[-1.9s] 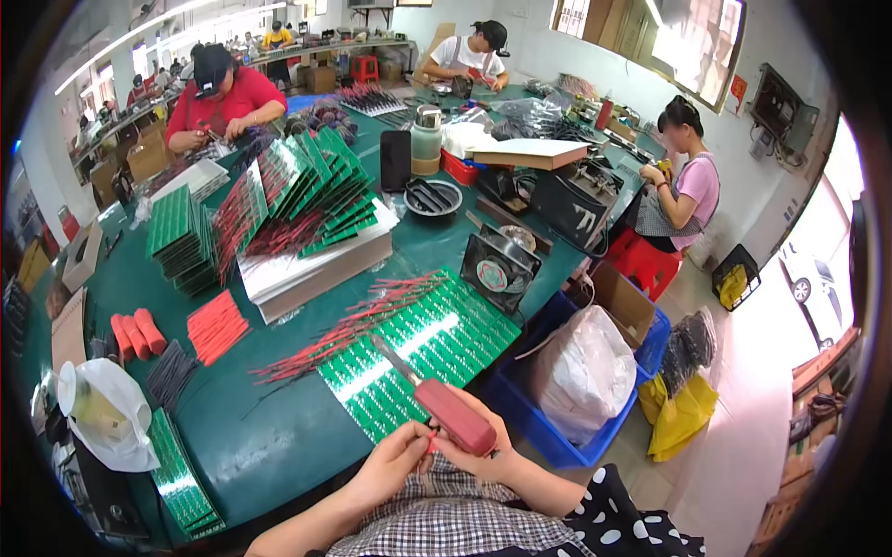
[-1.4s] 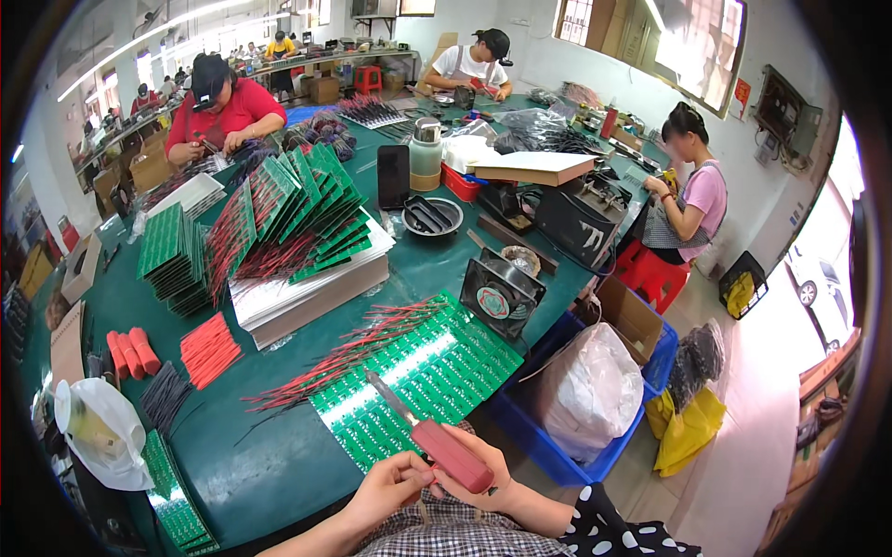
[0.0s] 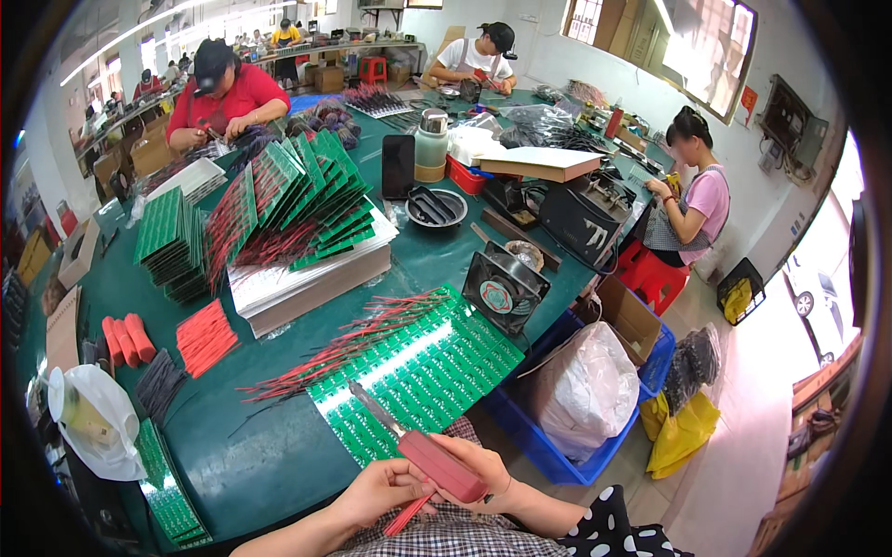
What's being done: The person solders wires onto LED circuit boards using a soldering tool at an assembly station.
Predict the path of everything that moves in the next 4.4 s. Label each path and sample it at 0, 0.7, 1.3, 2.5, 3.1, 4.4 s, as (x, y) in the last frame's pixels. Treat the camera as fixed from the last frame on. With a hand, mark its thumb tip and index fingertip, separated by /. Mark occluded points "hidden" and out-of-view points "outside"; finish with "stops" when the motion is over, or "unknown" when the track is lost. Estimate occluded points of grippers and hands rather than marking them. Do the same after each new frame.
red soldering gun: (429, 458) (427, 461) (422, 460) (433, 445) (430, 460) (458, 448)
small bunch of red wires: (410, 511) (409, 512) (408, 510) (405, 517) (380, 503) (287, 429)
left hand: (428, 484)/(435, 481) (428, 488)/(434, 478) (426, 483)/(435, 479) (430, 490)/(439, 493) (405, 480)/(416, 486) (303, 432)/(310, 412)
right hand: (435, 501)/(432, 434) (432, 507)/(430, 436) (430, 506)/(425, 439) (429, 485)/(431, 421) (450, 472)/(430, 430) (439, 484)/(438, 469)

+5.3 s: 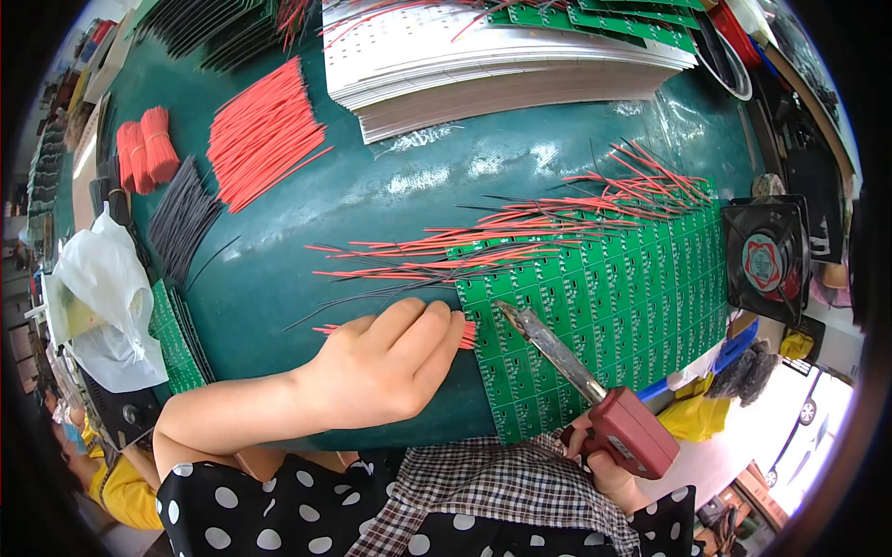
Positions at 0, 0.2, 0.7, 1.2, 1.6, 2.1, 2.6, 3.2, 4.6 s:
red soldering gun: (620, 421) (617, 417) (608, 424) (623, 419) (624, 416) (630, 418) (638, 410) (625, 416) (656, 400)
small bunch of red wires: (396, 333) (410, 328) (412, 330) (414, 328) (435, 322) (437, 323) (460, 317) (459, 315) (475, 309)
left hand: (421, 349)/(447, 316) (437, 344)/(469, 311) (439, 335)/(468, 307) (443, 331)/(464, 302) (467, 322)/(484, 299) (469, 319)/(484, 299) (476, 330)/(515, 292) (476, 329)/(515, 287) (494, 327)/(533, 289)
right hand: (567, 459)/(575, 430) (570, 458)/(578, 424) (563, 451)/(580, 416) (568, 455)/(577, 422) (574, 453)/(581, 426) (581, 455)/(592, 414) (596, 443)/(602, 408) (578, 444)/(591, 415) (606, 446)/(626, 390)

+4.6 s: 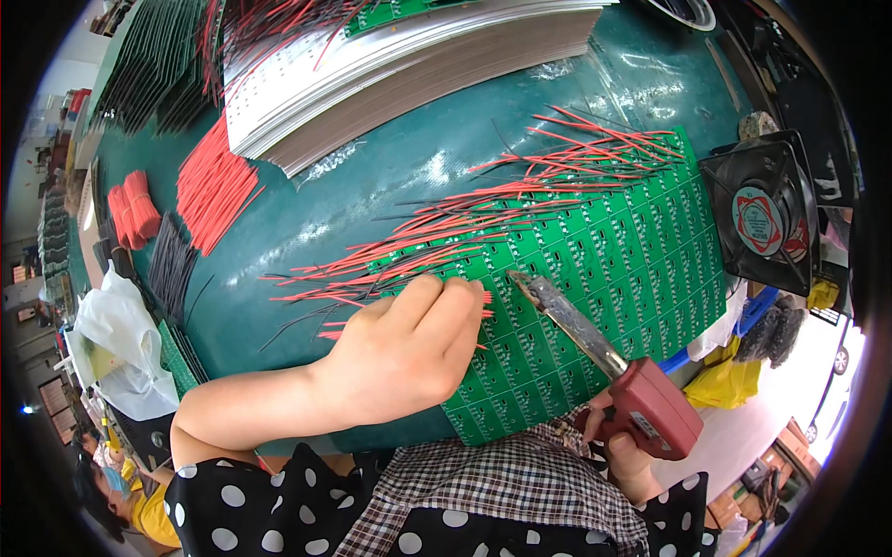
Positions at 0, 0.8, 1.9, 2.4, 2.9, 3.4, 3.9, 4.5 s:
red soldering gun: (643, 393) (626, 404) (642, 396) (644, 392) (638, 395) (639, 396) (634, 399) (617, 398)
small bunch of red wires: (410, 317) (415, 317) (419, 307) (409, 295) (421, 286) (400, 316) (396, 327) (395, 329)
left hand: (436, 332)/(467, 290) (436, 325)/(469, 281) (442, 326)/(479, 283) (449, 289)/(458, 277) (466, 287)/(471, 272) (434, 311)/(440, 297) (430, 326)/(453, 293) (428, 332)/(454, 296)
right hand: (587, 446)/(608, 383) (579, 443)/(602, 387) (601, 437)/(606, 390) (596, 440)/(611, 377) (584, 443)/(603, 379) (598, 448)/(602, 382) (595, 453)/(601, 380) (563, 445)/(580, 390)

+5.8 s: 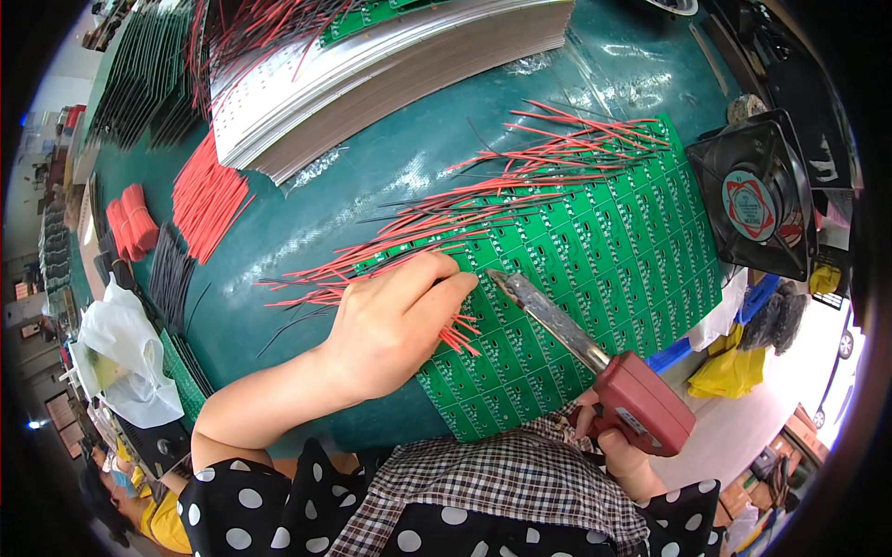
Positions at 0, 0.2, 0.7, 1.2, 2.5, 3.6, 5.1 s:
red soldering gun: (629, 389) (627, 388) (622, 387) (642, 381) (671, 401) (680, 400) (680, 380)
small bunch of red wires: (407, 316) (409, 317) (409, 315) (411, 313) (166, 282) (333, 318) (491, 421)
left hand: (448, 295)/(464, 279) (443, 306)/(466, 282) (436, 309)/(465, 280) (434, 309)/(466, 280) (172, 268)/(182, 269) (350, 314)/(352, 296) (488, 416)/(496, 430)
right hand: (585, 443)/(594, 368) (581, 442)/(592, 367) (568, 431)/(587, 375) (597, 436)/(618, 357) (637, 448)/(655, 387) (651, 445)/(668, 383) (603, 448)/(639, 382)

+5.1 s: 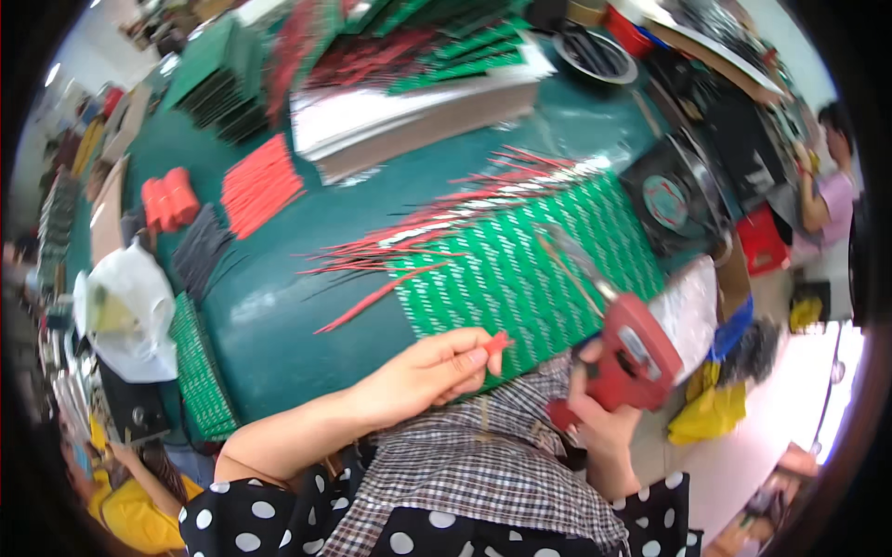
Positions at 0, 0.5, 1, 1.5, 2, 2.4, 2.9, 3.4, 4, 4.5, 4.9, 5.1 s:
red soldering gun: (631, 336) (603, 336) (595, 341) (606, 337) (617, 326) (600, 340) (589, 346) (587, 350) (623, 368) (612, 392) (646, 348) (627, 350)
small bunch of red wires: (477, 354) (554, 383) (534, 398) (508, 395) (521, 390) (504, 412) (506, 404) (512, 406) (507, 406) (477, 303) (437, 224) (436, 251)
left hand: (475, 343)/(481, 368) (549, 389)/(545, 412) (538, 395)/(542, 402) (535, 382)/(542, 390) (536, 382)/(542, 387) (542, 400)/(548, 404) (542, 394)/(545, 395) (547, 393)/(547, 398) (542, 401)/(544, 405) (503, 329)/(514, 325) (464, 247)/(476, 228) (462, 264)/(475, 248)
right hand: (574, 399)/(598, 348) (541, 392)/(565, 329) (540, 392)/(576, 318) (539, 389)/(588, 313) (556, 380)/(596, 322) (544, 399)/(582, 319) (542, 399)/(581, 325) (547, 401)/(586, 328) (587, 390)/(631, 329) (589, 403)/(611, 371) (616, 388)/(612, 352) (605, 384)/(592, 353)

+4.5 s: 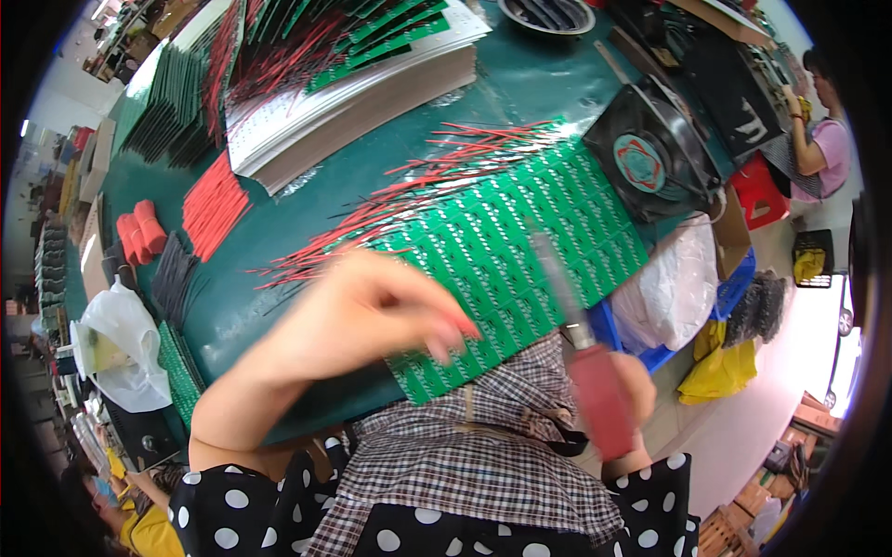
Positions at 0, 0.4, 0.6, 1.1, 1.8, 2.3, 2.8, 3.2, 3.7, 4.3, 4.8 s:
red soldering gun: (595, 383) (630, 332) (607, 337) (579, 362) (582, 364) (587, 365) (580, 363) (582, 371) (595, 342) (596, 342) (591, 351)
small bunch of red wires: (415, 309) (377, 222) (382, 249) (376, 262) (372, 263) (374, 261) (391, 248) (390, 249) (392, 248) (415, 237) (413, 241)
left hand: (446, 335)/(461, 328) (409, 242)/(418, 220) (412, 259)/(423, 241) (405, 269)/(412, 254) (408, 266)/(410, 257) (398, 279)/(416, 252) (415, 268)/(435, 235) (420, 262)/(431, 241) (419, 263)/(435, 234) (444, 247)/(458, 218) (443, 250)/(457, 221)
right hand: (572, 394)/(592, 360) (596, 382)/(594, 338) (581, 380)/(570, 341) (534, 411)/(536, 368) (538, 394)/(543, 365) (541, 404)/(547, 365) (534, 408)/(540, 360) (532, 411)/(540, 374) (559, 386)/(560, 334) (556, 381)/(560, 330) (553, 397)/(557, 343)

